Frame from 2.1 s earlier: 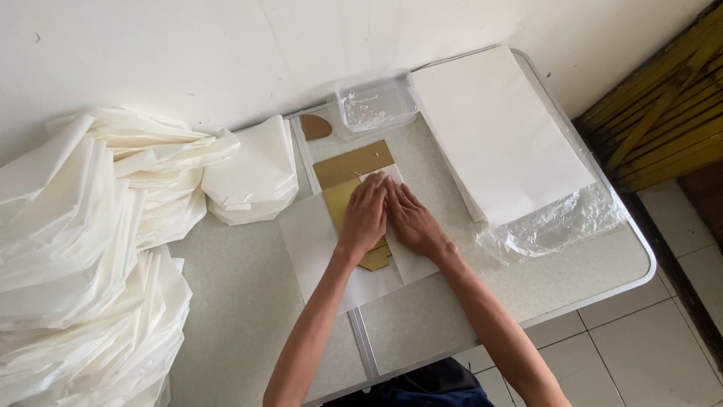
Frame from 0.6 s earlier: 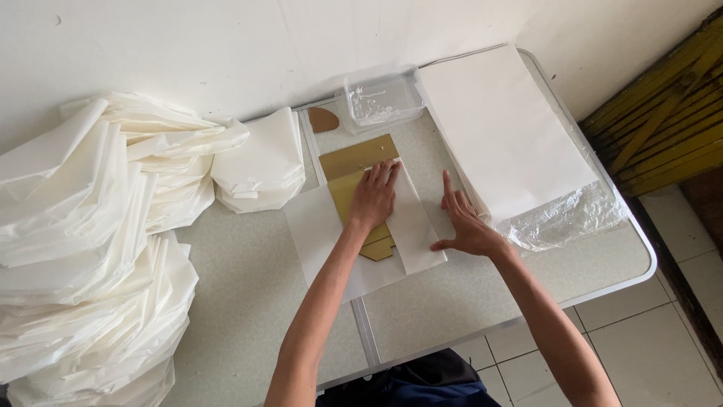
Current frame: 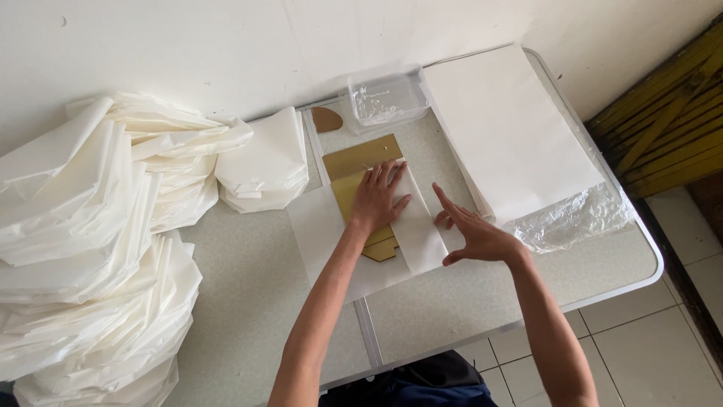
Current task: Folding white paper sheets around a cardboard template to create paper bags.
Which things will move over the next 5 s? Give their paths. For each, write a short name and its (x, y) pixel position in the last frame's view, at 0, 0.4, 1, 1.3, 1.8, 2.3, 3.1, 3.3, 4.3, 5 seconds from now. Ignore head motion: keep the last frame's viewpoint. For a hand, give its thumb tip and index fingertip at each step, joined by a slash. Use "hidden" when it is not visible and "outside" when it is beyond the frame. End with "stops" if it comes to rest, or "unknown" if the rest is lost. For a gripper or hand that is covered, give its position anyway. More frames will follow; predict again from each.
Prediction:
left hand: (408, 197)/(405, 167) (414, 198)/(407, 166) (415, 200)/(406, 166) (414, 201)/(406, 167) (418, 202)/(405, 167) (414, 210)/(399, 183) (481, 272)/(439, 227) (492, 299)/(457, 245) (396, 230)/(391, 202) (397, 230)/(390, 203)
right hand: (439, 269)/(437, 187) (408, 179)/(419, 136) (429, 238)/(428, 156) (440, 262)/(432, 181) (432, 217)/(432, 168) (414, 190)/(392, 150) (414, 196)/(390, 152) (414, 192)/(391, 153) (402, 139)/(397, 113) (371, 111)/(385, 88)

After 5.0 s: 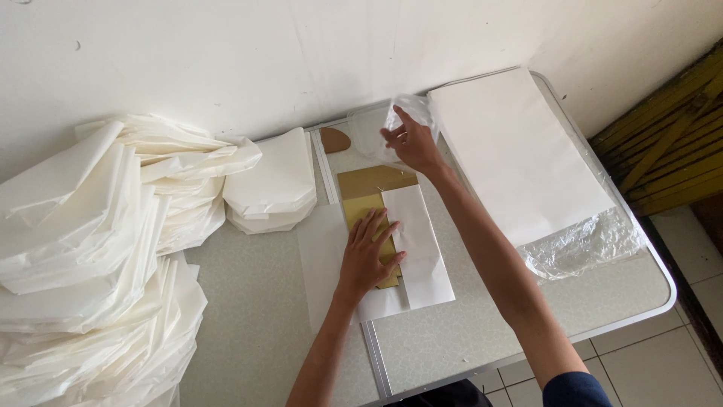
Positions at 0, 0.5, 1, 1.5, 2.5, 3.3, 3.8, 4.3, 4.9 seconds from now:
clear plastic container: (407, 127) (403, 145) (413, 154) (390, 124) stops
left hand: (405, 253)/(399, 224) (404, 252)/(399, 224) (406, 250)/(400, 223) (404, 250)/(399, 224) (404, 252)/(399, 226) (404, 252)/(399, 224) (404, 251)/(399, 223) (406, 255)/(379, 208) (409, 255)/(378, 208)
right hand: (380, 133)/(394, 109) (421, 132)/(411, 110) (419, 194)/(427, 163) (400, 155)/(397, 131) (383, 159)/(393, 131) (390, 154)/(389, 140) (393, 148)/(392, 145) (394, 196)/(393, 187) (397, 207)/(388, 200)

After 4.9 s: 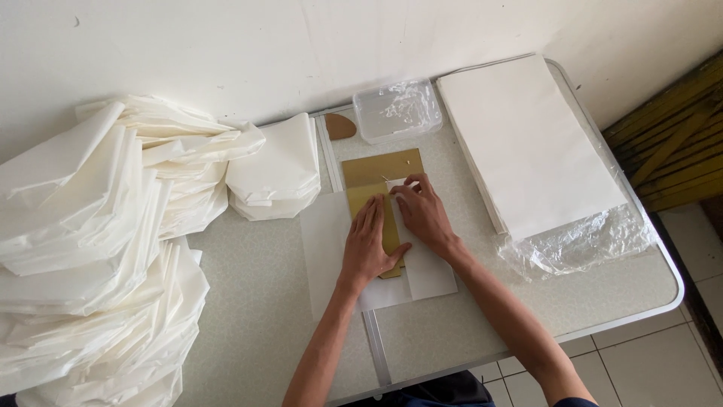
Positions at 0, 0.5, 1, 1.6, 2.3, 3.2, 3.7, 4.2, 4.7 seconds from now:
right hand: (402, 198)/(393, 191) (400, 200)/(391, 185) (407, 198)/(395, 193) (412, 202)/(389, 194) (420, 206)/(398, 190) (412, 213)/(390, 186) (415, 231)/(389, 196) (426, 227)/(408, 191) (417, 228)/(395, 213)

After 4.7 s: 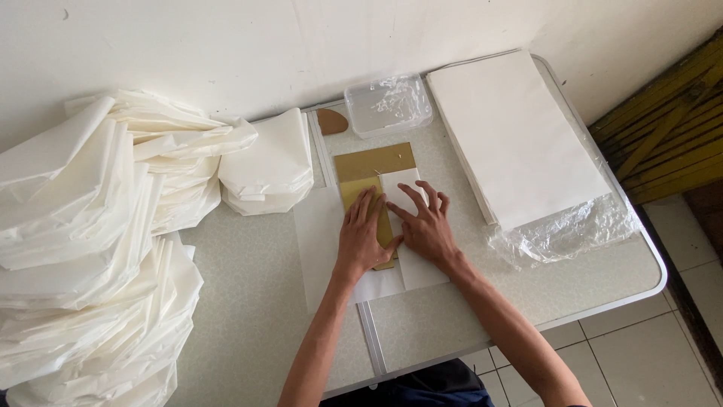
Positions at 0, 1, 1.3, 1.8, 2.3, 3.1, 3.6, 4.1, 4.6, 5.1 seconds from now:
left hand: (403, 241)/(384, 197) (406, 241)/(385, 197) (406, 240)/(384, 196) (406, 242)/(384, 196) (407, 240)/(383, 195) (406, 246)/(381, 192) (408, 254)/(382, 191) (405, 254)/(381, 192) (408, 256)/(382, 191) (398, 224)/(381, 192)
right hand: (410, 221)/(387, 206) (416, 225)/(393, 186) (418, 219)/(394, 209) (412, 224)/(390, 224) (419, 223)/(390, 215) (420, 229)/(396, 236) (416, 235)/(394, 241) (414, 233)/(397, 246) (419, 230)/(397, 245) (431, 230)/(405, 239)

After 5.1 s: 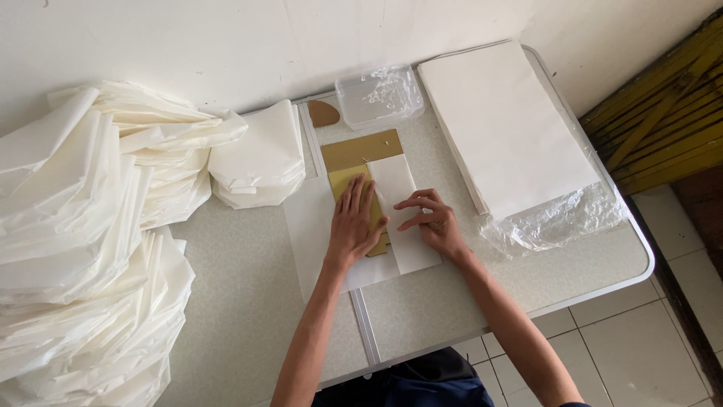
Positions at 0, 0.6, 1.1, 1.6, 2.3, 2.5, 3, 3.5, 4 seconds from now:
left hand: (391, 215)/(373, 184) (377, 208)/(375, 183) (378, 209)/(372, 182) (377, 209)/(372, 182) (377, 209)/(372, 183) (376, 208)/(370, 182) (376, 207)/(370, 182) (376, 207)/(370, 181) (370, 204)/(366, 178)
right hand: (423, 221)/(399, 230) (416, 236)/(392, 248) (425, 207)/(405, 208) (398, 127)/(390, 107) (407, 119)/(411, 116) (405, 116)/(406, 116) (404, 123)/(406, 118) (401, 127)/(417, 104) (400, 211)/(394, 210)

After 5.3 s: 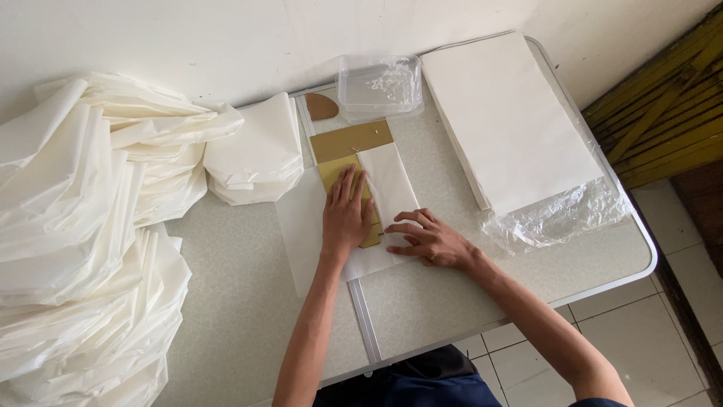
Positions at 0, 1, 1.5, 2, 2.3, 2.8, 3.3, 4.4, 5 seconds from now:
right hand: (406, 237)/(388, 251) (395, 142)/(400, 109) (386, 114)/(388, 94) (386, 116)/(388, 102) (386, 115)/(386, 103) (388, 113)/(391, 97) (400, 174)/(393, 166) (409, 250)/(397, 260) (430, 245)/(398, 244)

